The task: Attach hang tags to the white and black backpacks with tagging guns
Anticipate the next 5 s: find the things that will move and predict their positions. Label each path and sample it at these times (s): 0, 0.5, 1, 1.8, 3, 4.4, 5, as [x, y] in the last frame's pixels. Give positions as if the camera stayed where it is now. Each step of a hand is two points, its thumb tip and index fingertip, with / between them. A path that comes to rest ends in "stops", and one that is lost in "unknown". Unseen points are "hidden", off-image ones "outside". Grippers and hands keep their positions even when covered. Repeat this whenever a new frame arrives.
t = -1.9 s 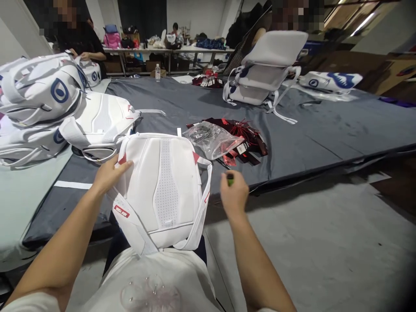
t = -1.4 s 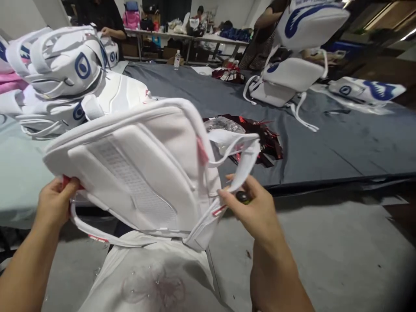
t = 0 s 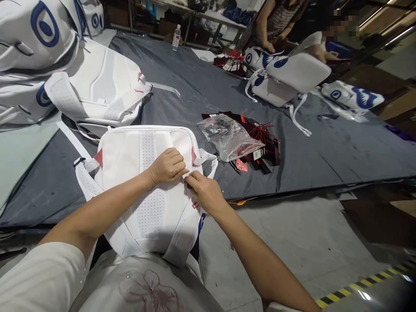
white shark-print backpack: [148, 191] [147, 190] [153, 192] [148, 189] [146, 174] [152, 178] [170, 243]
green pen-shaped tool: hidden hidden [215, 137] [216, 196] [207, 186] [209, 201] [211, 235]
left hand: [188, 171]/[179, 172] [185, 167]/[178, 167] [161, 126]/[154, 135] [181, 184]/[181, 174] [182, 184]/[178, 184] [178, 178]/[174, 171] [177, 224]/[167, 225]
right hand: [193, 185]/[185, 184] [186, 178]/[184, 178] [177, 135]/[176, 140] [199, 186]/[196, 184] [194, 177]/[193, 187] [195, 191]/[196, 185] [195, 217]/[194, 209]

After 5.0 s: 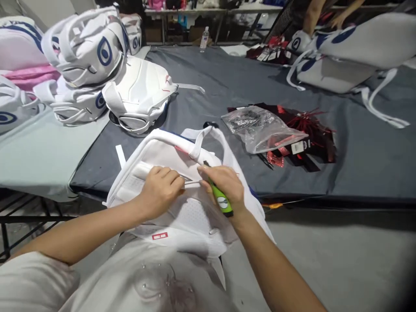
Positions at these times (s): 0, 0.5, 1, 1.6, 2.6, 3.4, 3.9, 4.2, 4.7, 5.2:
white shark-print backpack: [182, 198] [177, 189] [185, 182] [187, 185] [181, 183] [179, 183] [180, 183] [175, 185] [171, 197] [174, 191]
green pen-shaped tool: [218, 193] [198, 202] [205, 194] [208, 187] [201, 162] [199, 167] [199, 168] [197, 167] [159, 171] [162, 169]
left hand: [189, 186]/[181, 186] [183, 161]/[195, 132] [197, 154]/[207, 126] [189, 157]/[204, 128] [185, 156]/[192, 128] [187, 154]/[192, 129] [185, 152]/[191, 129] [178, 154]/[189, 128] [142, 169]/[145, 131] [141, 161]/[149, 133]
right hand: [206, 181]/[203, 168] [191, 190]/[188, 180] [197, 186]/[198, 173] [198, 180]/[198, 167] [194, 166]/[190, 161] [195, 167]/[187, 166] [194, 168]/[188, 167] [190, 168]/[184, 164] [154, 175]/[150, 169] [157, 171]/[153, 166]

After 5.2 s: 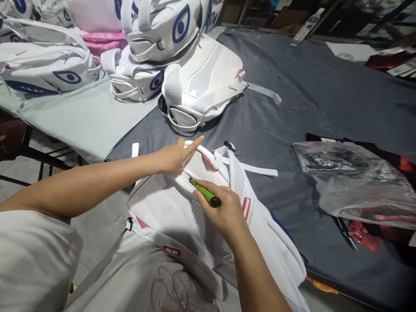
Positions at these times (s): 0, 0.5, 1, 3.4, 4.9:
white shark-print backpack: [208, 221] [203, 214] [197, 212] hidden [202, 205]
green pen-shaped tool: [205, 192] [196, 183] [198, 186] hidden hidden
clear plastic bag of tags: [354, 180] [354, 180] [354, 180] [299, 178] hidden
right hand: [198, 191]/[194, 182] [191, 180]/[190, 175] [191, 181]/[189, 174] [301, 199]/[293, 192] unknown

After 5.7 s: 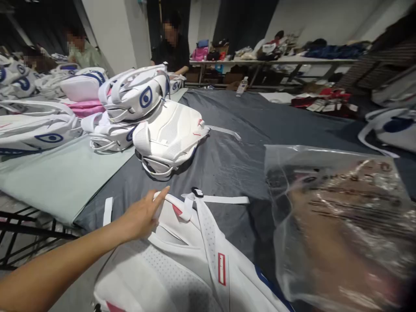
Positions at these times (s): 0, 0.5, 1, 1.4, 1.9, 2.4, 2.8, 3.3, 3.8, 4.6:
white shark-print backpack: [182, 264] [183, 278] [170, 277] [171, 280] [172, 280] [172, 295] [165, 296] stops
clear plastic bag of tags: hidden [292, 225] [276, 218] [277, 217] [275, 216] [275, 219] stops
left hand: [152, 219]/[167, 188] [152, 222]/[167, 190] [156, 215]/[163, 186] [156, 215]/[163, 185] [156, 216]/[163, 185] [156, 217]/[162, 185] outside/[276, 308] outside outside/[228, 310] outside/[247, 303]

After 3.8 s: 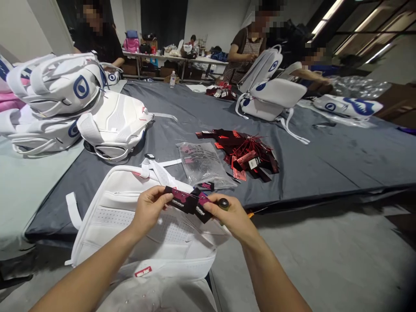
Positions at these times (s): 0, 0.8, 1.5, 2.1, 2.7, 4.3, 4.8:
white shark-print backpack: [140, 227] [140, 227] [140, 227] [140, 227] [139, 222] [148, 224] outside
green pen-shaped tool: [223, 205] [223, 198] [226, 197] [180, 208] [155, 182] [219, 214] [292, 210]
black and pink hang tag: [179, 198] [197, 194] [180, 194] [153, 195] [138, 183] hidden hidden
black and pink hang tag: [202, 206] [209, 199] [212, 184] [186, 187] hidden hidden hidden
left hand: [175, 194]/[174, 194] [189, 186]/[182, 189] [174, 193]/[174, 193] [147, 197]/[144, 199] [118, 205]/[118, 195] [114, 200]/[111, 195] outside/[318, 45]
right hand: [204, 204]/[205, 208] [213, 193]/[210, 194] [219, 186]/[223, 188] [159, 202]/[162, 204] [147, 183]/[144, 183] [214, 216]/[209, 202] unknown

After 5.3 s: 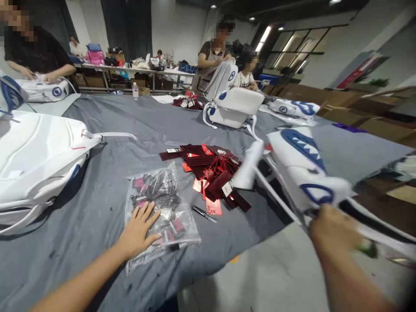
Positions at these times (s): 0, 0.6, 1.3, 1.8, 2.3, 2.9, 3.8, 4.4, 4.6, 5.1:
white shark-print backpack: [306, 173] [258, 166] [265, 169] [269, 172] stops
white shark-print backpack: [39, 169] [39, 169] [39, 169] [23, 181] outside outside outside [22, 309] outside outside
green pen-shaped tool: [367, 249] [240, 191] hidden hidden [127, 236] outside outside [104, 293] [107, 296] [113, 276]
clear plastic bag of tags: [159, 212] [162, 212] [150, 208] [162, 206] [147, 201] [160, 191] stops
left hand: [159, 233]/[161, 211] [158, 234]/[162, 210] [115, 208]/[116, 193] [27, 234]/[18, 226] outside [97, 274]/[96, 254] [71, 258]/[65, 239] [83, 273]/[82, 271] [77, 279]/[74, 281] [76, 278]/[75, 281]
right hand: [318, 210]/[311, 210] [223, 182]/[223, 178] unknown

